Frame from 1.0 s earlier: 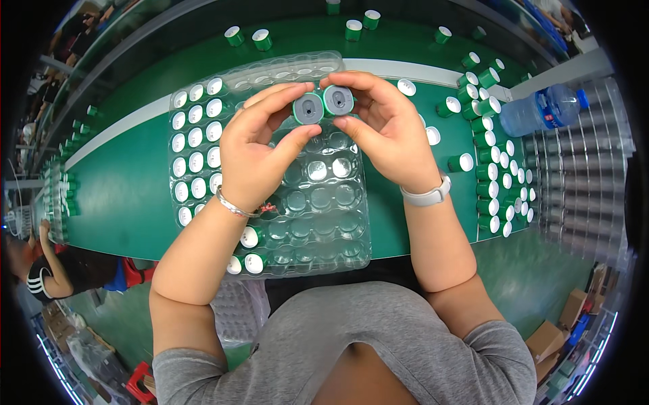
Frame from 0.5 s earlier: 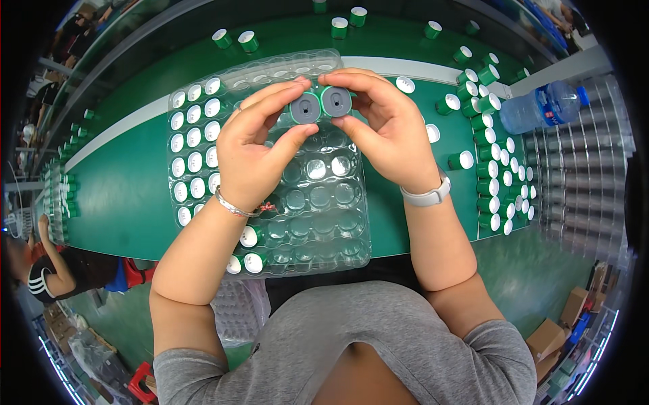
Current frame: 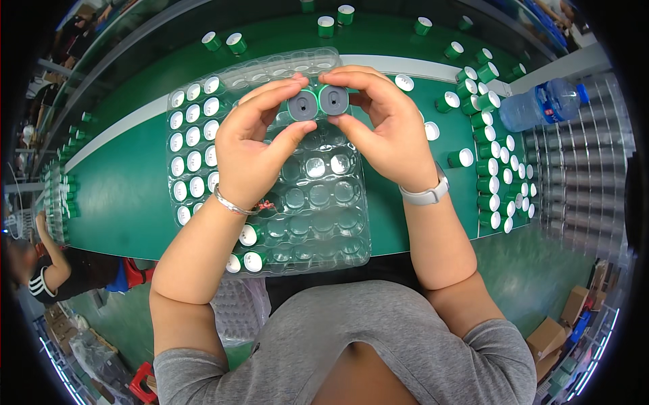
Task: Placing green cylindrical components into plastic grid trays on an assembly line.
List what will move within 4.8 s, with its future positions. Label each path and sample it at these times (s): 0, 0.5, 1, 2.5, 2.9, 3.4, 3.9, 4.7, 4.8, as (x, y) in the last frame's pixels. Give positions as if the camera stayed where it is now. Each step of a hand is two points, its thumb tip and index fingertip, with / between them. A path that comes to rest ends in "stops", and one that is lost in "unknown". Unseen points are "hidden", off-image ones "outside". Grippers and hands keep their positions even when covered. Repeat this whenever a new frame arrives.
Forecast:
green cylindrical cap with grey insert: (303, 105) (304, 101) (298, 106) (292, 98) (291, 99) (298, 102) (300, 103) stops
left hand: (310, 127)/(299, 87) (309, 120)/(296, 74) (305, 124)/(292, 78) (301, 116)/(280, 70) (301, 116)/(279, 72) (305, 120)/(288, 75) (306, 118)/(296, 78) (307, 122)/(292, 89) (307, 122)/(291, 84)
right hand: (339, 117)/(326, 80) (337, 115)/(326, 78) (328, 119)/(318, 88) (350, 90)/(318, 85) (327, 111)/(319, 73) (325, 114)/(313, 73) (322, 119)/(309, 78) stops

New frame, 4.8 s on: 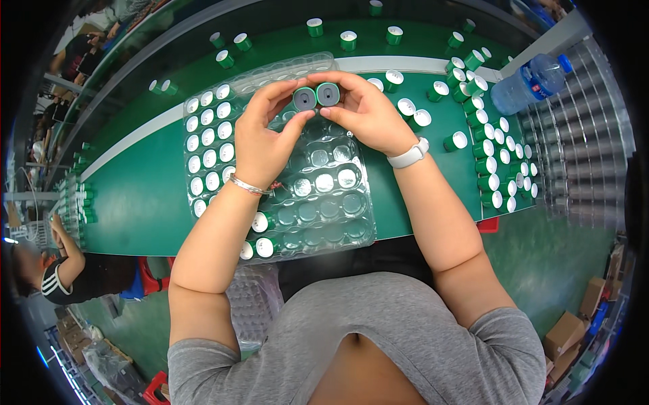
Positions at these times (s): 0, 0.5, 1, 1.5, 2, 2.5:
green cylindrical cap with grey insert: (305, 99) (314, 107) (318, 112) (305, 100) (297, 94) (306, 99)
green cylindrical cap with grey insert: (328, 94) (340, 98) (342, 106) (340, 90) stops
left hand: (310, 114)/(294, 82) (319, 124)/(303, 86) (320, 128)/(308, 87) (312, 115)/(291, 76) (304, 112)/(276, 72) (305, 116)/(289, 75)
right hand: (324, 112)/(309, 78) (321, 103)/(315, 82) (325, 108)/(320, 91) (329, 107)/(320, 76) (329, 110)/(324, 79) (330, 111)/(327, 74)

